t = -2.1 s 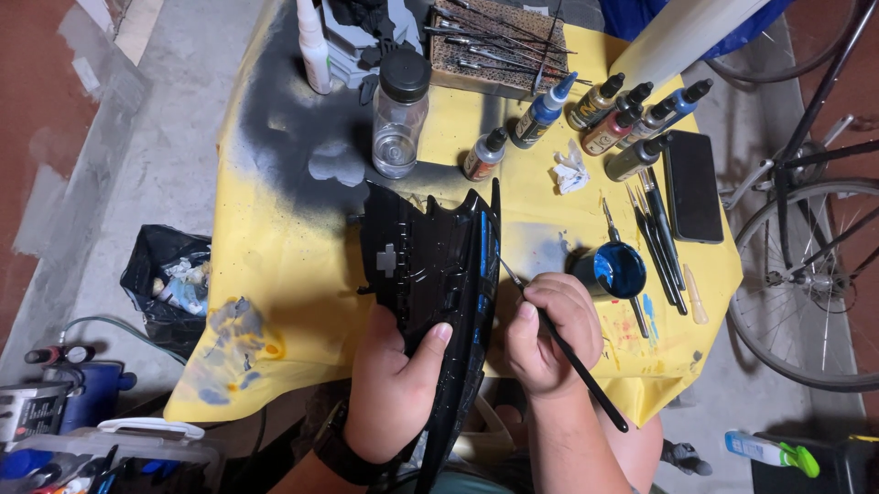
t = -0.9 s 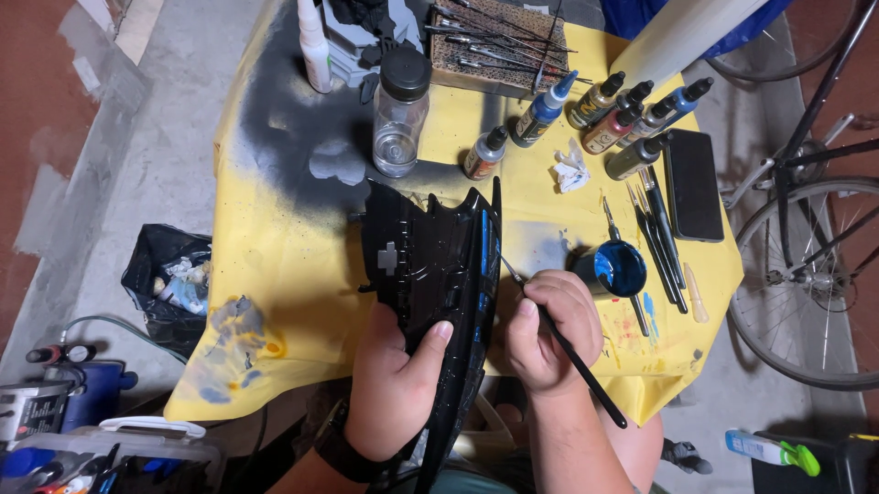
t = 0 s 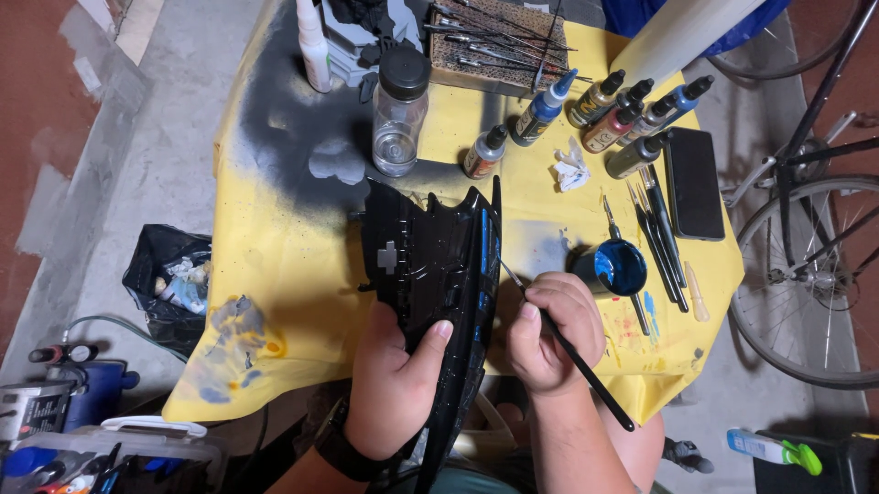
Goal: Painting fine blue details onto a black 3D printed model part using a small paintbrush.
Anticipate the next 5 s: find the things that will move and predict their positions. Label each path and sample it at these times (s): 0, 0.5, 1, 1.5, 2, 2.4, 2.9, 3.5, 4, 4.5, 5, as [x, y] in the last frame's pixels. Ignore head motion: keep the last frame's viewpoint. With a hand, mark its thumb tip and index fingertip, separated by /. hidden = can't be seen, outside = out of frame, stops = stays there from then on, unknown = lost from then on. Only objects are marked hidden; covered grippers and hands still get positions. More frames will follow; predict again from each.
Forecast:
small black-handled paintbrush: [567, 347] [569, 350] [568, 348] [569, 351] [568, 349] [578, 355] [713, 302] [685, 289] [643, 347] [608, 326] [597, 334]
left hand: [441, 322]/[422, 296] [441, 322]/[422, 287] [441, 323]/[422, 294] [441, 322]/[422, 290] [441, 323]/[423, 293] [441, 324]/[419, 294] [435, 324]/[417, 296] [429, 323]/[419, 310] [423, 323]/[414, 314] [420, 318]/[401, 320] [426, 316]/[406, 310]
right hand: [530, 304]/[532, 295] [532, 306]/[533, 299] [531, 306]/[532, 297] [533, 309]/[533, 302] [531, 306]/[532, 298] [545, 316]/[542, 307] [674, 283]/[672, 279] [653, 273]/[652, 275] [605, 329]/[612, 323] [578, 309]/[574, 297] [562, 309]/[555, 302]

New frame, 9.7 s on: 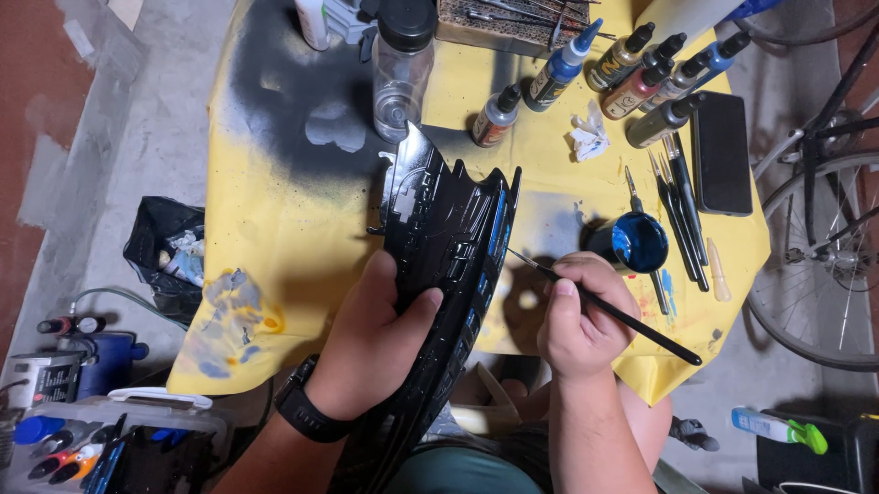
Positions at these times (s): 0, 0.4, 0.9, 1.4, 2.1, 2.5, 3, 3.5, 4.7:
small black-handled paintbrush: [604, 306] [604, 308] [604, 309] [605, 311] [603, 314] [603, 314] [603, 317] [613, 317] [629, 319]
right hand: [568, 279]/[561, 274] [566, 280]/[560, 276] [564, 282]/[559, 280] [563, 284]/[558, 281] [562, 288]/[557, 285] [560, 290]/[555, 285] [560, 291]/[555, 289] [572, 290]/[566, 289] [598, 293]/[589, 284]

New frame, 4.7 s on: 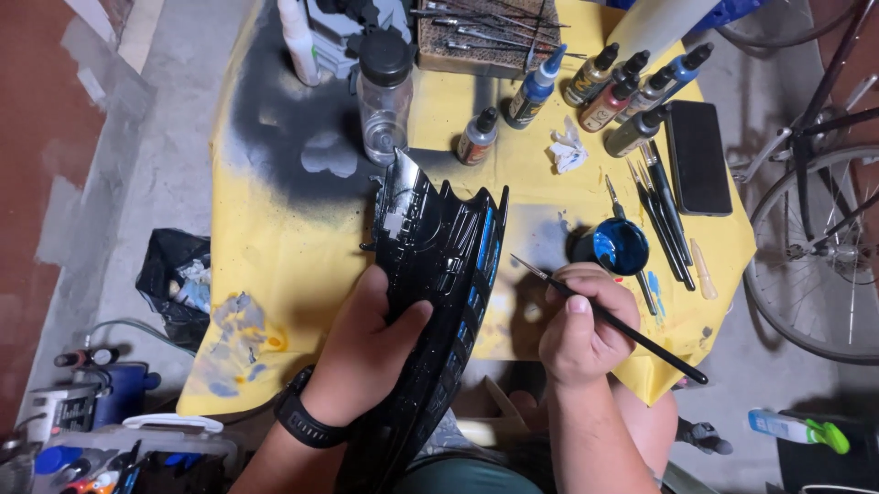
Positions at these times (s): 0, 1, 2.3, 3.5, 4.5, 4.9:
black wing-shaped model part with blue details: [434, 295] [427, 323] [442, 298] [372, 276] [456, 285] [440, 311]
small black-handled paintbrush: [608, 318] [677, 356] [730, 347] [751, 399] [675, 248] [698, 262]
left hand: [423, 305]/[404, 303] [410, 329]/[426, 269] outside/[149, 247] [242, 189]/[347, 142] [384, 217]/[481, 205] [383, 229]/[473, 221]
right hand: [578, 296]/[570, 287] [637, 335]/[638, 319] [657, 295]/[703, 304] [725, 355]/[724, 338] [652, 242]/[644, 247] [678, 254]/[670, 256]

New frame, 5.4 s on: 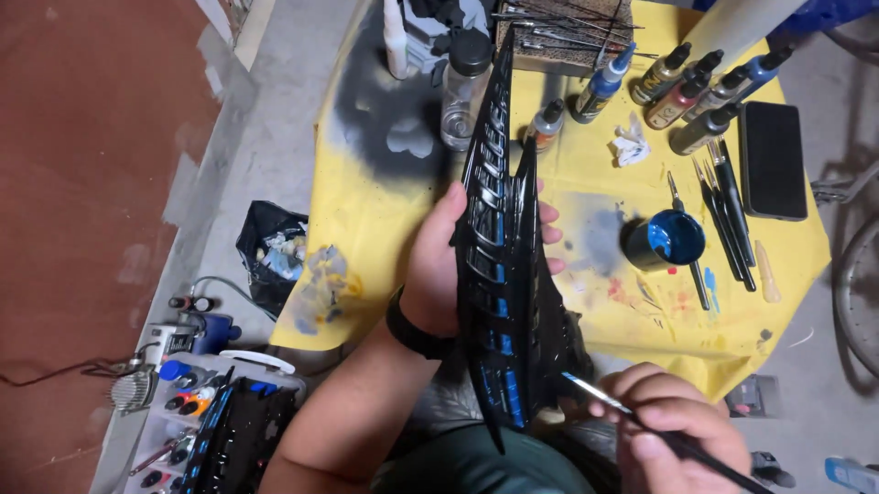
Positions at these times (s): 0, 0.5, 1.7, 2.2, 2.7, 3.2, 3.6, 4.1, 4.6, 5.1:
black wing-shaped model part with blue details: [505, 268] [505, 287] stops
small black-handled paintbrush: [665, 438] outside outside outside stops
left hand: [455, 186]/[538, 191] [444, 186]/[528, 186] [442, 193]/[519, 193] [443, 194]/[518, 193] [443, 194]/[519, 195] [443, 195]/[521, 199] [444, 195]/[521, 200] stops
right hand: [642, 435]/[641, 409] [583, 485]/[587, 473] outside/[560, 469] [551, 491]/[556, 467] stops

